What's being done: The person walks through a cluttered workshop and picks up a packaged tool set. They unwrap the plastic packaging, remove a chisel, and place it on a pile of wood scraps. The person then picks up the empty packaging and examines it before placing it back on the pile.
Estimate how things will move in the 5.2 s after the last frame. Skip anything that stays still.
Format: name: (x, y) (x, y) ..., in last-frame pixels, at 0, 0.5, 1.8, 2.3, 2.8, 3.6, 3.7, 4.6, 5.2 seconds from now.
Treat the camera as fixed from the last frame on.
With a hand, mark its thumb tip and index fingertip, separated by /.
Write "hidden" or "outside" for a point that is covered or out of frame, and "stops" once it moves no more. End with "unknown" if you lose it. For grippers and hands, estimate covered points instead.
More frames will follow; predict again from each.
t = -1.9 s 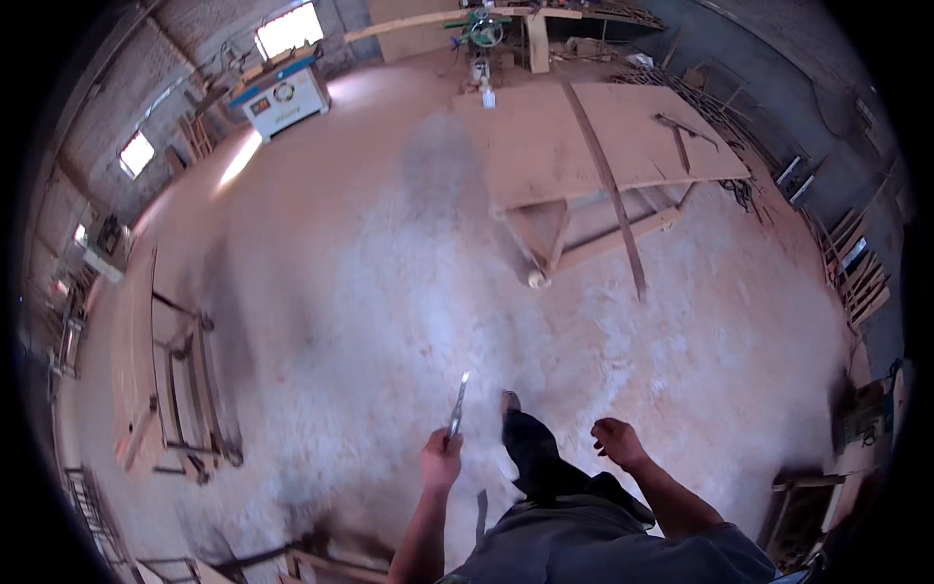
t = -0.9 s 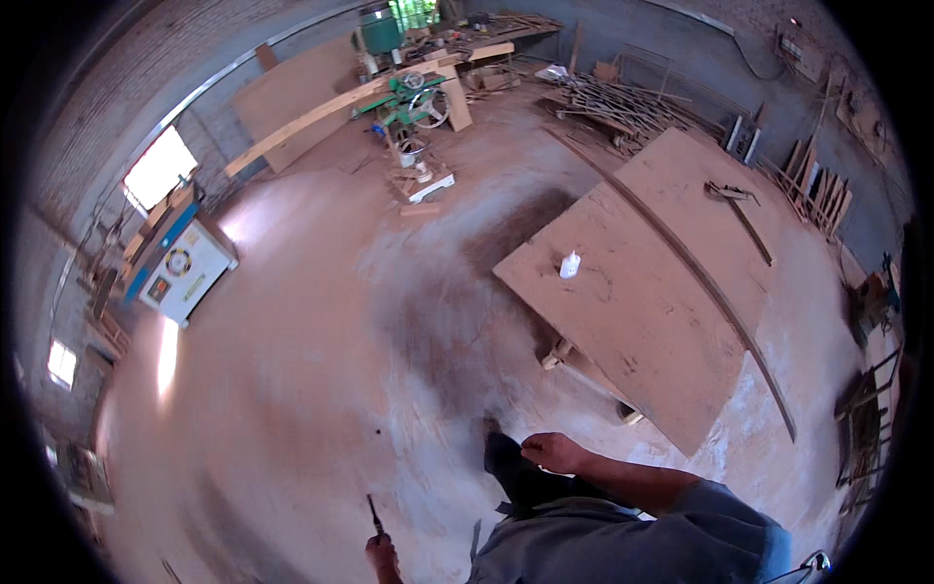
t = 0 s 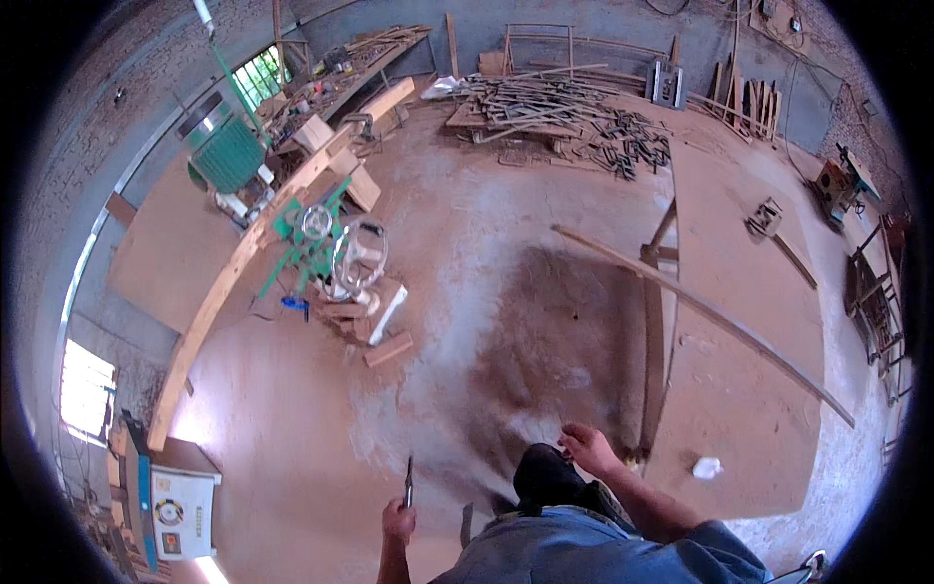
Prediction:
metal mortising chisel bit: (409, 485) (428, 217) (362, 88) (355, 90) (354, 82) (337, 95) stops
left hand: (410, 510)/(412, 508) (425, 251)/(425, 254) (372, 92)/(373, 95) (365, 94)/(371, 96) (365, 85)/(365, 89) (348, 96)/(349, 99) stops
right hand: (566, 438)/(563, 432) (537, 244)/(536, 247) (483, 85)/(485, 90) (432, 98)/(434, 101) (427, 89)/(431, 92) (411, 82)/(413, 85) (407, 82)/(410, 84) (391, 84)/(395, 86) (391, 84)/(393, 85)

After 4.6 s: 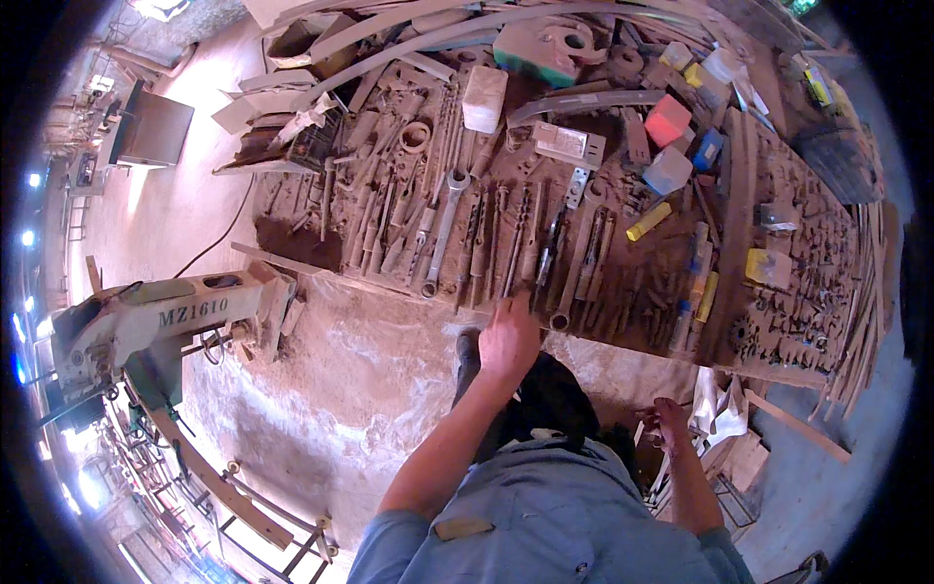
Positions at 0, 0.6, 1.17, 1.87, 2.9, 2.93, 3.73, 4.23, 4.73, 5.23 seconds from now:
long black chisel set box: hidden hidden (261, 119) (292, 126) (235, 132) (233, 134) (331, 319) (379, 391) (364, 390) (352, 402)
left hand: (532, 315)/(523, 293) (494, 353)/(493, 336) (355, 261)/(356, 245) (266, 145)/(272, 133) (201, 161)/(198, 151) (201, 166)/(199, 156) (307, 372)/(309, 355) (355, 445)/(357, 423) (352, 449)/(359, 432) (348, 472)/(341, 445)
right hand: (657, 401)/(651, 402) (646, 408)/(641, 411) (615, 380)/(612, 381) (610, 400)/(606, 404) (599, 350)/(601, 354) (594, 344)/(595, 347) (349, 267)/(350, 270) (393, 322)/(410, 337) (351, 346)/(356, 352) (348, 367)/(337, 359)

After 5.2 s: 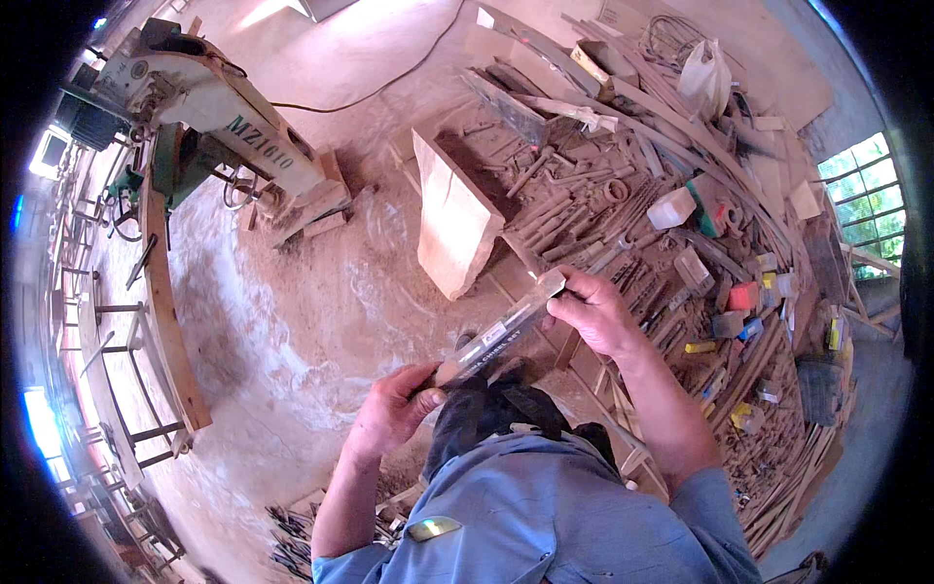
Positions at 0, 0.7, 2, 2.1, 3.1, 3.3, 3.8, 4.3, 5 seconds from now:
long black chisel set box: (493, 336) (482, 357) (475, 362) (475, 360) (477, 358) (483, 350) (483, 345) (487, 343) (489, 336)
left hand: (447, 397)/(441, 369) (433, 404)/(430, 371) (434, 413)/(426, 386) (437, 413)/(429, 386) (462, 393)/(465, 380) (464, 386)/(467, 371) (445, 377)/(442, 358) (446, 374)/(439, 354) (443, 369)/(437, 351)
right hand: (547, 306)/(539, 294) (553, 331)/(542, 311) (537, 319)/(536, 324) (539, 315)/(535, 319) (522, 333)/(516, 314) (529, 325)/(530, 305) (540, 329)/(547, 318) (546, 329)/(549, 313) (546, 320)/(558, 315)

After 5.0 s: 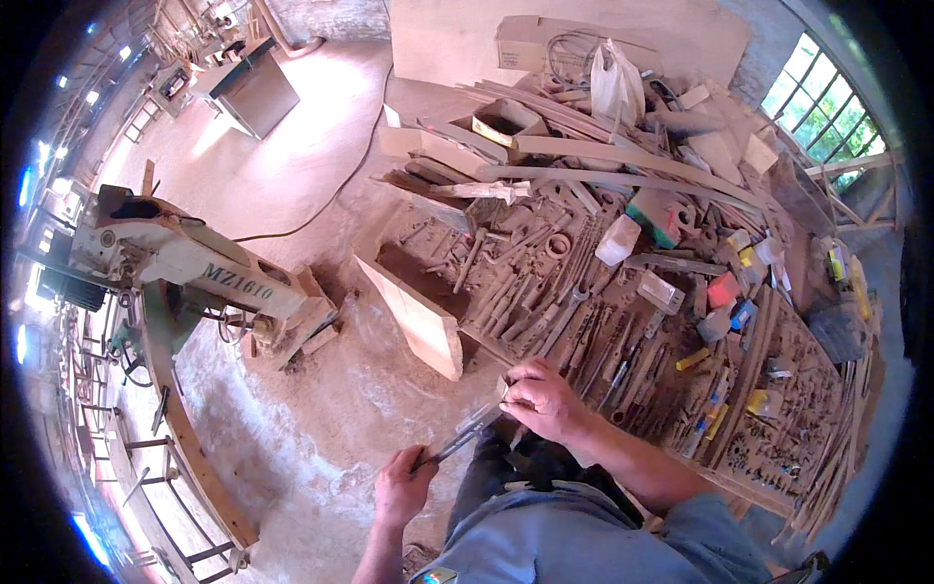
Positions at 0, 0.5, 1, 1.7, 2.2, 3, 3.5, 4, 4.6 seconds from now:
long black chisel set box: (461, 432) (463, 448) (464, 464) (461, 476) (459, 473) (483, 458) (457, 439) (416, 422) (469, 402)
left hand: (433, 466)/(425, 452) (425, 477)/(420, 461) (422, 488)/(419, 472) (422, 503)/(418, 480) (426, 525)/(397, 481) (487, 490)/(452, 484) (444, 457)/(387, 396) (410, 414)/(422, 405) (415, 374)/(438, 366)
right hand: (505, 407)/(513, 401) (519, 425)/(513, 419) (529, 449)/(511, 435) (519, 456)/(498, 453) (507, 444)/(493, 446) (515, 404)/(499, 413) (507, 414)/(496, 418) (497, 440)/(493, 434) (521, 418)/(521, 411)

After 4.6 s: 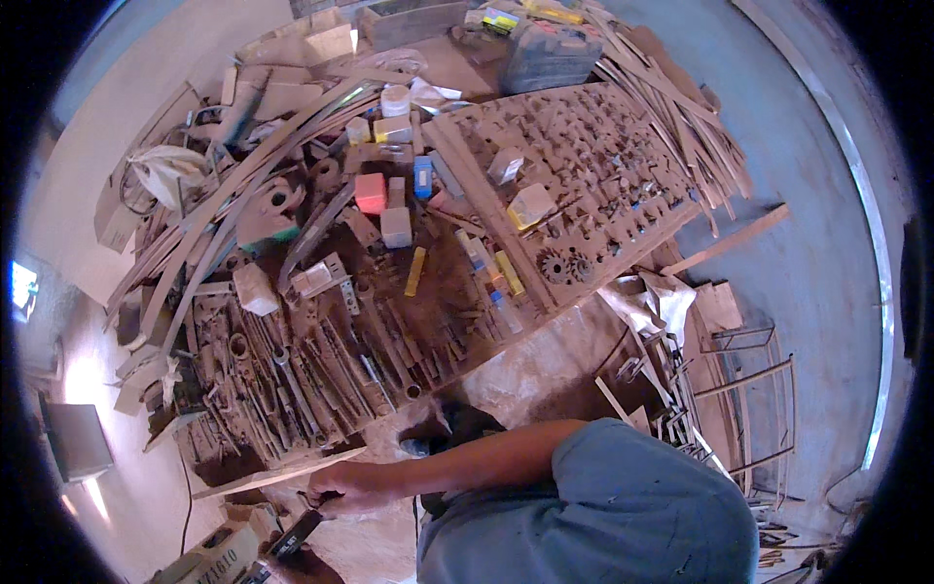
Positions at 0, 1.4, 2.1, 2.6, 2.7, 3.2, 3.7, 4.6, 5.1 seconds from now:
long black chisel set box: (293, 537) (289, 536) (290, 559) (295, 557) (298, 560) (294, 577) outside (314, 580) (315, 567)
chisel in clear plastic sleeve: hidden hidden (312, 497) (300, 478) (312, 475) (301, 464) (300, 457) (291, 465) (289, 494)
left hand: (257, 557)/(263, 534) (267, 548)/(272, 527) (278, 577)/(276, 559) (282, 573)/(281, 555) (285, 573)/(285, 554) outside/(284, 572) outside/(293, 580) (308, 582)/(306, 571) (301, 560)/(303, 540)
right hand: (326, 511)/(321, 506) (326, 488)/(325, 491) (320, 478)/(314, 484) (318, 484)/(303, 480) (318, 489)/(308, 484) (304, 426)/(302, 438) (305, 409)/(303, 423) (286, 423)/(293, 435) (274, 455)/(280, 464)

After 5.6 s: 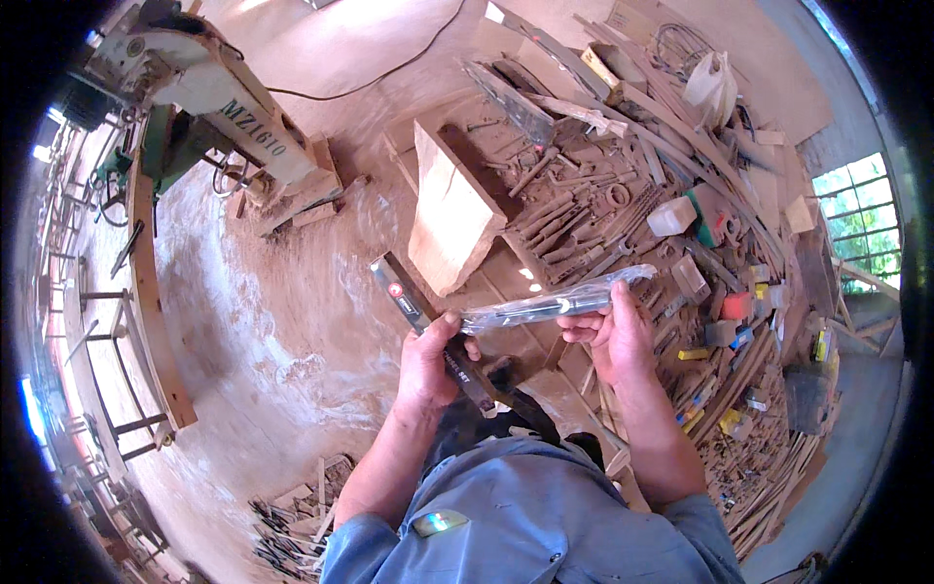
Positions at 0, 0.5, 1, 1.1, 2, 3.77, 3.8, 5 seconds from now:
long black chisel set box: (433, 330) (417, 343) (407, 354) (406, 358) (436, 337) (432, 331) (430, 332) (491, 340)
chisel in clear plastic sleeve: (552, 304) (526, 303) (506, 309) (505, 307) (476, 314) (468, 313) (467, 312) (480, 320)
left hand: (451, 315)/(461, 323) (430, 321)/(441, 329) (404, 332)/(423, 325) (394, 334)/(414, 322) (442, 314)/(452, 313) (429, 308)/(440, 308) (429, 308)/(440, 308) (481, 319)/(490, 326)
right hand: (623, 281)/(585, 290) (595, 269)/(558, 285) (586, 271)/(547, 286) (587, 272)/(547, 285) (541, 314)/(527, 315) (551, 325)/(544, 328) (552, 324)/(545, 329) (569, 330)/(579, 299)

